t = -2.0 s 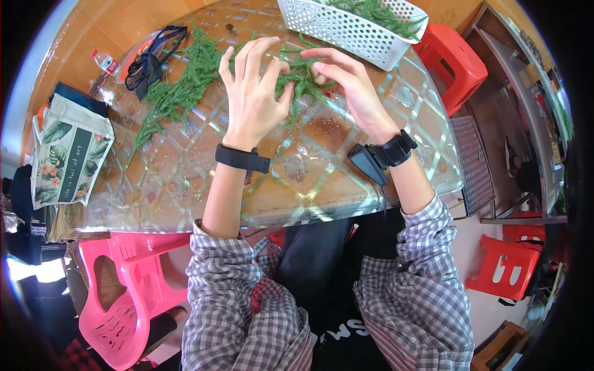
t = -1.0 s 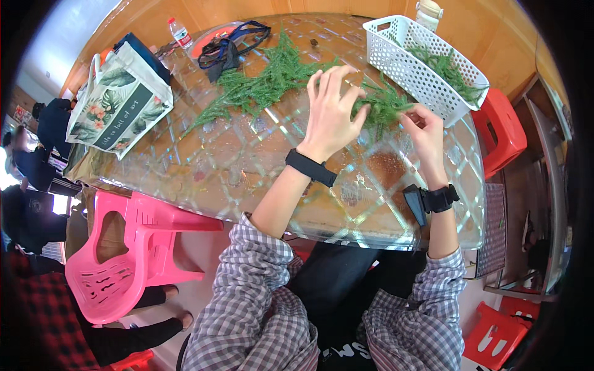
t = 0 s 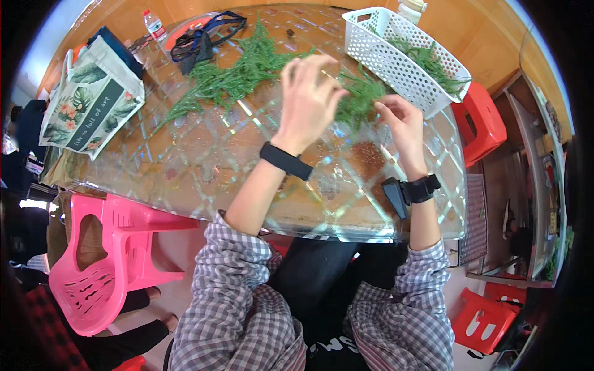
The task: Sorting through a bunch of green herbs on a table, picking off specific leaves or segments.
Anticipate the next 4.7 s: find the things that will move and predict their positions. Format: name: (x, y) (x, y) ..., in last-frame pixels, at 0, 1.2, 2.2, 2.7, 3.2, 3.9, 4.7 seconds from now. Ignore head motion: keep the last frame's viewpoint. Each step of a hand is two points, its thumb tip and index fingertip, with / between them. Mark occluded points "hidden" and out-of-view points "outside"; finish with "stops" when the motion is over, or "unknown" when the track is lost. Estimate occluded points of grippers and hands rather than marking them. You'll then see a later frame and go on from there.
feathery green fern sprig: (258, 54) (258, 54) (258, 54) (258, 54) (263, 47) (281, 56) (357, 97)
left hand: (340, 92)/(335, 89) (316, 77)/(313, 69) (252, 72)/(258, 73) (259, 67)/(265, 67) (271, 53)/(276, 52) (292, 77)/(322, 63) (259, 101)/(282, 111)
right hand: (380, 105)/(378, 103) (395, 100)/(387, 100) (409, 96)/(402, 90) (426, 98)/(408, 97) (430, 100)/(413, 99) (426, 100)/(412, 101) (424, 98)/(408, 96)

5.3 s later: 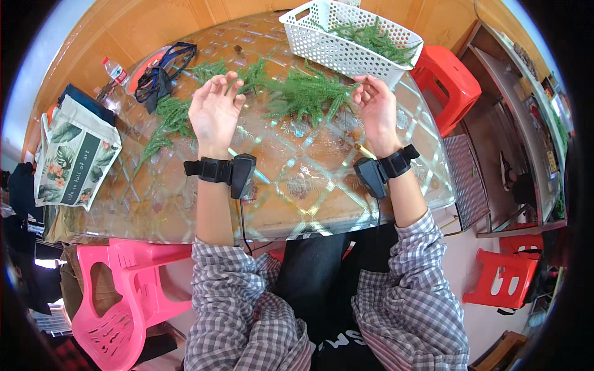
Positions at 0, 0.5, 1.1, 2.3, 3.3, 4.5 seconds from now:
long-stemmed green fern frond: (179, 114) (179, 114) (179, 114) (236, 77) (286, 96) (286, 101)
left hand: (206, 83)/(219, 85) (213, 81)/(229, 83) (300, 102)/(307, 89) (176, 89)/(179, 79) (219, 92)/(225, 86) (218, 95)/(225, 90)
right hand: (372, 77)/(357, 79) (371, 79)/(359, 80) (348, 83)/(337, 82) (342, 88)/(322, 88) (358, 82)/(352, 70) (352, 84)/(343, 68)

